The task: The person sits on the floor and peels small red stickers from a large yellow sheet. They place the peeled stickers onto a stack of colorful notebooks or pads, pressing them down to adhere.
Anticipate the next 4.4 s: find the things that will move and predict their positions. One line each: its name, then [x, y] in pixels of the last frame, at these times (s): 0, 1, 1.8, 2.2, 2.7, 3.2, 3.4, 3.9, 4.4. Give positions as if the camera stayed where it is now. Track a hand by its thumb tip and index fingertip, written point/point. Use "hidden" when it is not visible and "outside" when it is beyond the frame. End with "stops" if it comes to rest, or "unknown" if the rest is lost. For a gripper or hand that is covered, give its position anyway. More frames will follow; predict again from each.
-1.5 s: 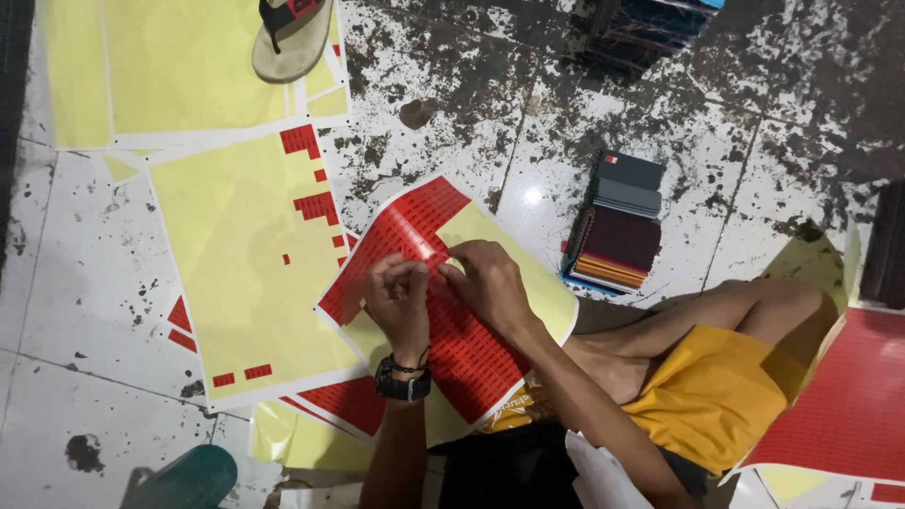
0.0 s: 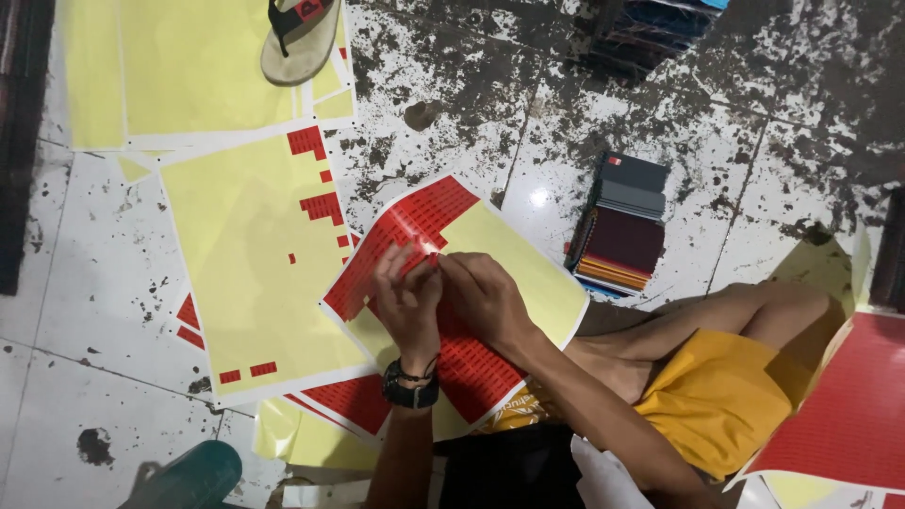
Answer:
small red sticker: hidden hidden [372, 231] [364, 227] [355, 231] [357, 230] [361, 217] [613, 205] hidden
left hand: [436, 276]/[393, 246] [434, 269]/[383, 242] [418, 255]/[372, 240] [388, 252]/[365, 236] [361, 262]/[352, 240] [365, 254]/[356, 237] [380, 237]/[358, 225] [591, 217]/[607, 241] [639, 217]/[634, 211]
right hand: [441, 271]/[434, 259] [476, 255]/[462, 235] [434, 252]/[451, 246] [440, 244]/[450, 243] [435, 246]/[452, 236] [449, 238]/[449, 239] [434, 296]/[441, 301] [623, 249]/[624, 240] [668, 234]/[668, 230]

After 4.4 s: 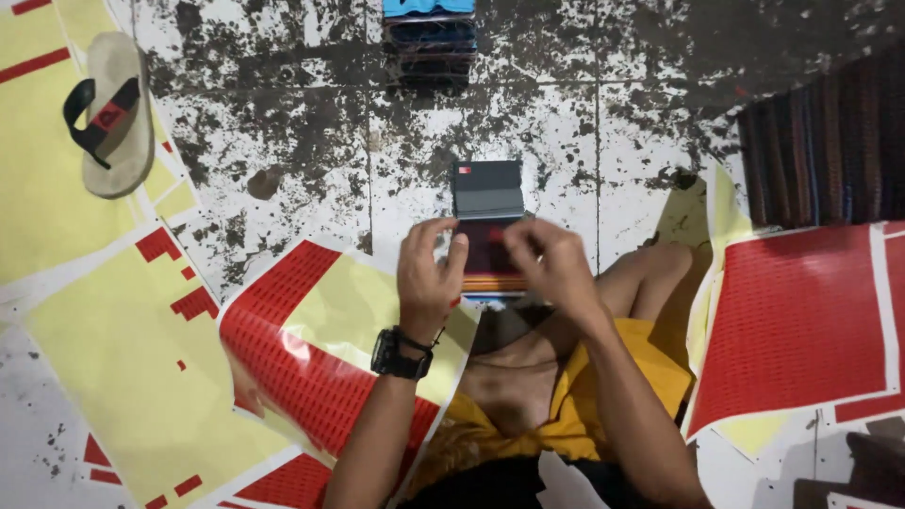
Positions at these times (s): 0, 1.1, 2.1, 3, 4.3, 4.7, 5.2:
left hand: [460, 238]/[461, 230] [438, 167]/[444, 160] [449, 178]/[458, 174] [462, 177]/[464, 176] [403, 136]/[402, 136] [440, 151]/[450, 135] [436, 156]/[443, 145]
right hand: [504, 242]/[505, 237] [474, 179]/[478, 180] [482, 177]/[479, 170] [484, 179]/[485, 181] [477, 206]/[481, 203] [473, 180]/[469, 178] [476, 179]/[475, 183]

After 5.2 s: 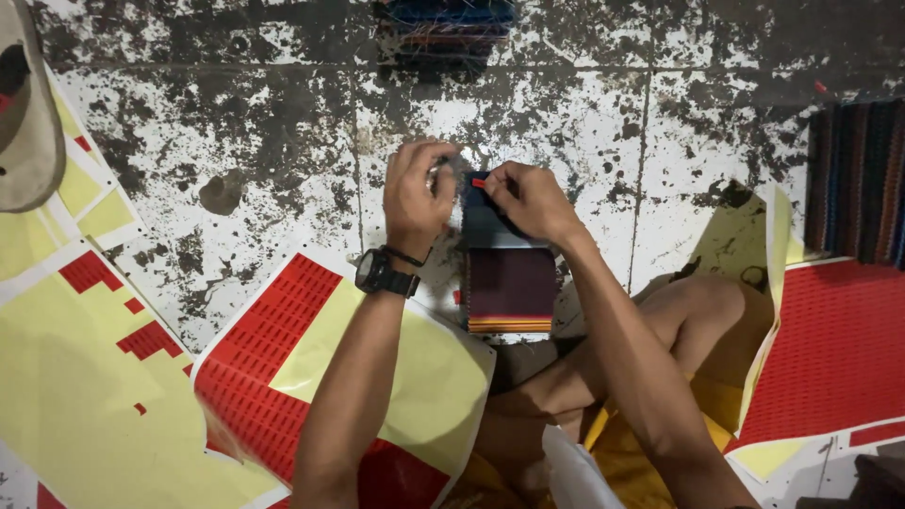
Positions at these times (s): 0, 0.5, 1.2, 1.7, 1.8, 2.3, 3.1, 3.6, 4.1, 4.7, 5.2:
small red sticker: hidden hidden hidden [468, 200] [469, 202] [471, 170] [485, 197] hidden hidden [484, 195] [493, 188]
small red sticker: hidden hidden hidden [465, 149] [470, 149] [475, 154] hidden hidden hidden [503, 170] [507, 164]
small red sticker: hidden hidden hidden [431, 222] [433, 224] [448, 229] hidden hidden hidden hidden hidden
left hand: [446, 167]/[454, 151] [476, 178]/[448, 193] [431, 169]/[446, 143] [448, 176]/[461, 145] [451, 177]/[465, 147] [449, 186]/[468, 153] [472, 201]/[462, 203] [464, 191]/[461, 201] [478, 194]/[475, 192] [479, 211]/[485, 172] [460, 213]/[473, 196]
right hand: [492, 190]/[490, 193] [491, 188]/[491, 186] [499, 188]/[502, 188] [484, 209]/[479, 199] [482, 207]/[477, 198] [498, 197]/[491, 182] [496, 203]/[494, 198] [496, 200]/[491, 197] [491, 196]/[487, 196] [497, 197]/[507, 177] [506, 192]/[513, 169]

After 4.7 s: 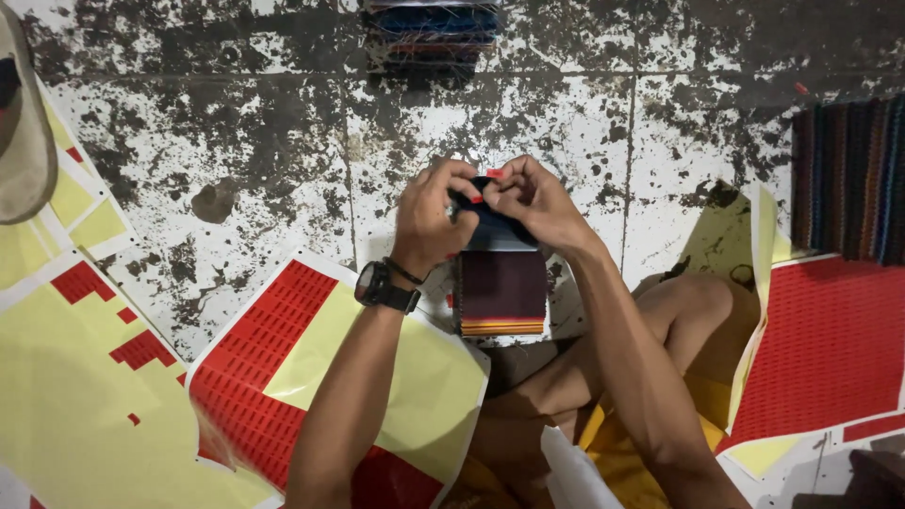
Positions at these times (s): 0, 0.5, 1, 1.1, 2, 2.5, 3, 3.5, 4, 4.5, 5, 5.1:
small red sticker: [495, 174] [499, 168] [485, 166] [490, 159] [488, 149] [486, 143] [486, 142] [484, 159] [482, 178] [472, 183] stops
left hand: [472, 215]/[477, 177] [454, 217]/[466, 201] [454, 201]/[453, 179] [451, 200]/[452, 184] [465, 197]/[462, 193] [471, 213]/[476, 211] [452, 190]/[460, 184] [469, 185]/[471, 191] [423, 179]/[434, 176] [444, 188]/[455, 190] [465, 185]/[463, 191] [463, 186]/[463, 190]
right hand: [490, 201]/[500, 181] [498, 196]/[505, 173] [483, 193]/[491, 170] [487, 188]/[497, 167] [503, 194]/[507, 185] [488, 190]/[491, 150] [485, 186]/[492, 154] [486, 191]/[486, 159] [481, 209]/[486, 185] [491, 191]/[481, 193] [491, 193]/[490, 169] [489, 189]/[489, 176]

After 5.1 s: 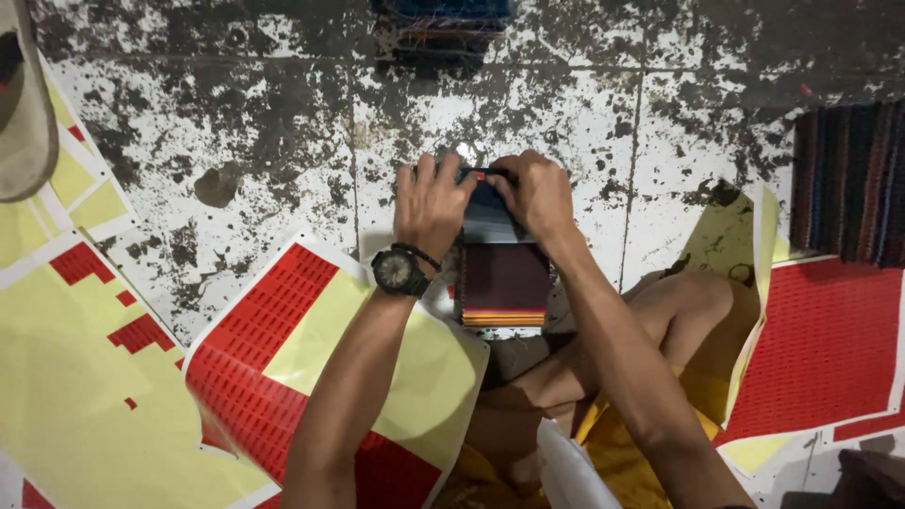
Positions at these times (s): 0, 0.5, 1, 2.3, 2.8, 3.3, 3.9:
small red sticker: hidden hidden [466, 198] [478, 177] hidden hidden hidden
small red sticker: hidden [436, 221] [424, 221] hidden hidden [466, 220] [474, 180]
left hand: [468, 177]/[467, 182] [441, 166]/[455, 150] [449, 164]/[462, 143] [475, 175]/[466, 187] [441, 163]/[451, 147] [461, 156]/[468, 160] [435, 161]/[442, 155]
right hand: [493, 182]/[492, 169] [492, 218]/[494, 209] [479, 204]/[474, 200] [495, 185]/[494, 172] [496, 188]/[495, 190] [474, 222]/[469, 217] [488, 185]/[483, 187]

